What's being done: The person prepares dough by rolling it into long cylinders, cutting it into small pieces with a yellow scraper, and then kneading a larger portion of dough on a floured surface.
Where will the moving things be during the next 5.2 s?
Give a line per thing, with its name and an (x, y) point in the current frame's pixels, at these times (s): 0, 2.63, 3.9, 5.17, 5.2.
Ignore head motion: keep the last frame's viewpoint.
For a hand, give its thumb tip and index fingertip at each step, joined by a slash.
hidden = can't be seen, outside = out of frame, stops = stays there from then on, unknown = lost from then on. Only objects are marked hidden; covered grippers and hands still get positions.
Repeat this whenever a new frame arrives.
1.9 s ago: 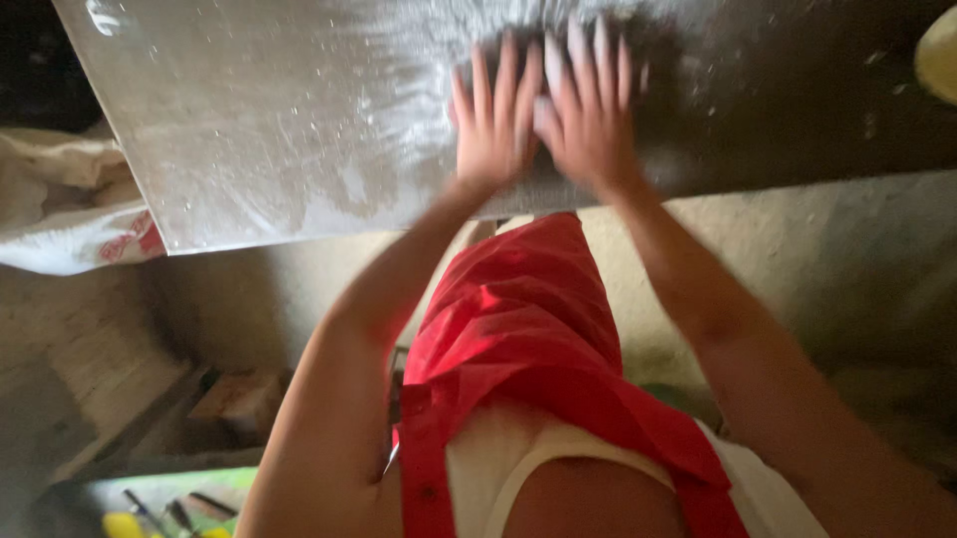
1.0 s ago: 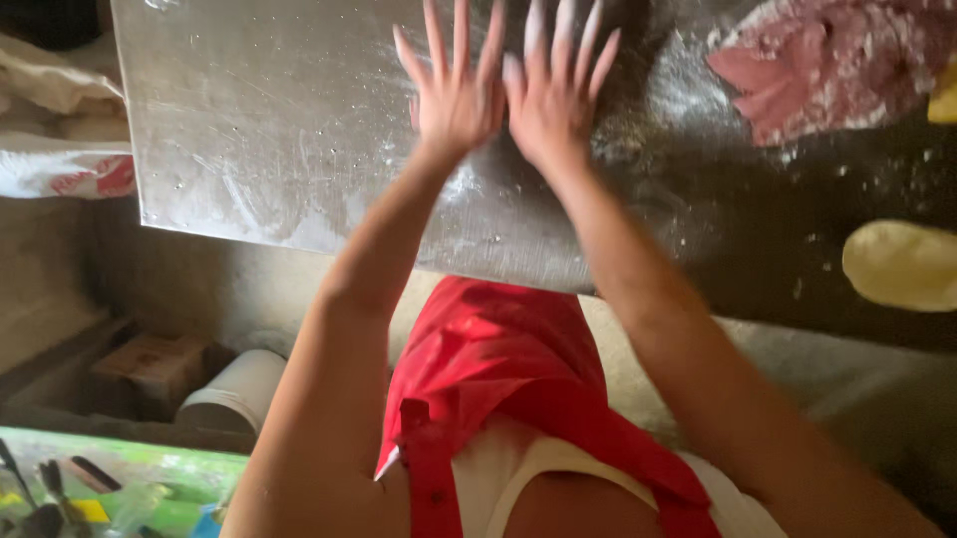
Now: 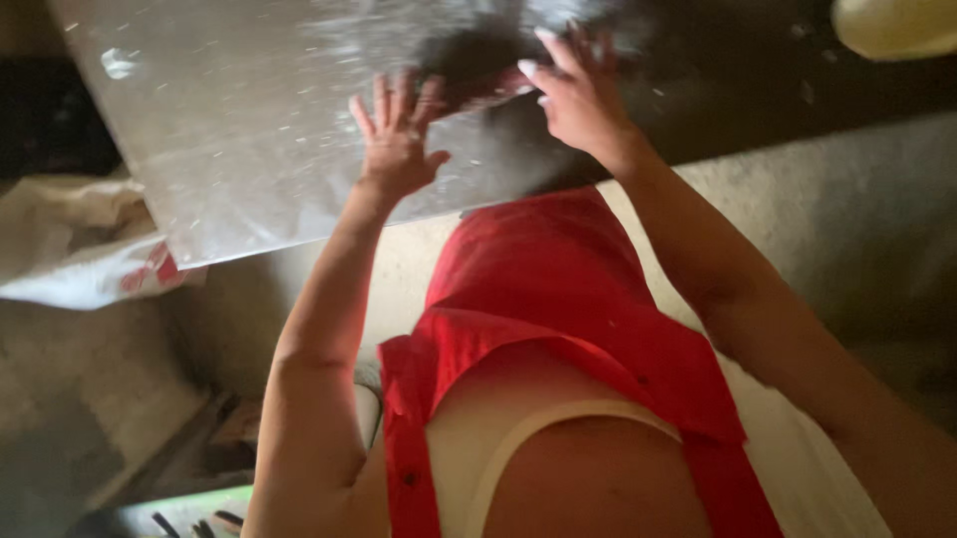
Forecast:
long pink dough roll: (508, 84) (470, 70) (504, 83) (519, 115) (513, 112)
left hand: (446, 149)/(440, 88) (421, 87)/(405, 36) (604, 76)/(587, 39) (443, 170)/(426, 123) (430, 147)/(411, 102)
right hand: (547, 88)/(535, 62) (481, 78)/(492, 31) (622, 44)/(635, 43) (460, 188)/(451, 139) (450, 169)/(447, 120)

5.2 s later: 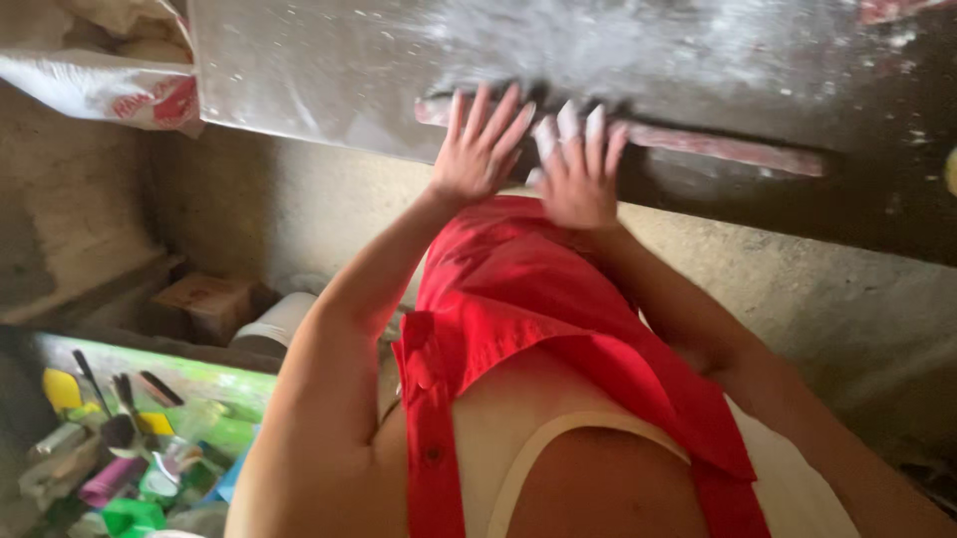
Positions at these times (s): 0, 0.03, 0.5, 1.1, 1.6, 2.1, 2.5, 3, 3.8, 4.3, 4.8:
long pink dough roll: (622, 133) (617, 128) (557, 108) (524, 89) (528, 113) (585, 142) (596, 131) (629, 126) (656, 140) (603, 142) (603, 142)
left hand: (520, 153)/(528, 100) (519, 125)/(524, 72) (448, 161)/(449, 103) (404, 145)/(400, 96) (413, 137)/(405, 80) (572, 219)/(591, 170) (653, 184)/(680, 134) (726, 161)/(765, 106) (668, 197)/(681, 137) (515, 230)/(477, 198) (441, 191)/(392, 163)
right hand: (529, 179)/(544, 127) (529, 156)/(549, 106) (483, 168)/(494, 122) (435, 162)/(438, 109) (427, 165)/(431, 111) (605, 218)/(638, 174) (691, 182)/(727, 135) (777, 145)/(811, 106) outside outside unknown

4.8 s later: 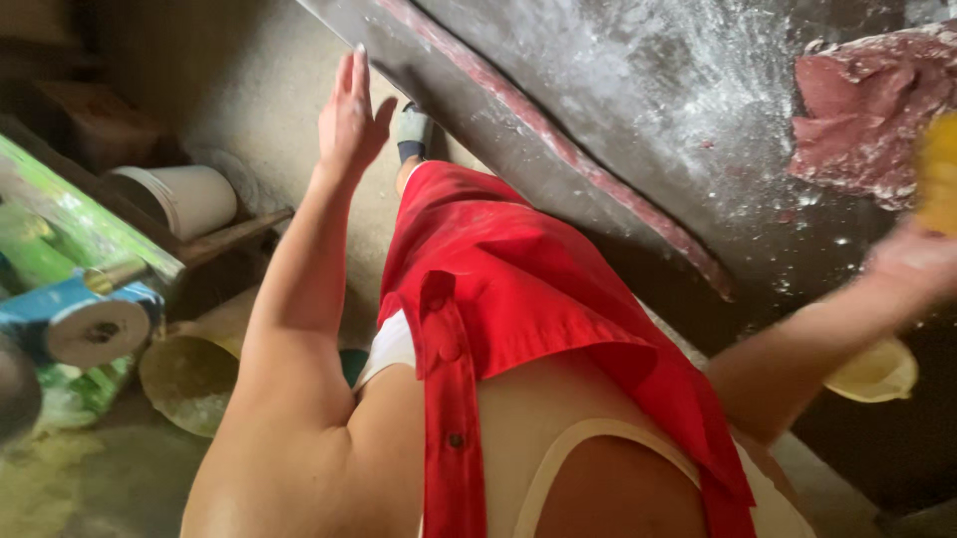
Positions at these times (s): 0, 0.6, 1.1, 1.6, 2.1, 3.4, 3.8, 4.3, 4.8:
long pink dough roll: (550, 134) (539, 116) (496, 84) (494, 75) (502, 83) (538, 122) stops
yellow dough scraper: (792, 123) outside outside outside outside (387, 3) (417, 24) (432, 30) (439, 41)
left hand: (392, 107)/(358, 49) outside outside outside outside (399, 31)/outside (408, 37)/(423, 4) (425, 48)/(442, 14) (445, 60)/(455, 35)

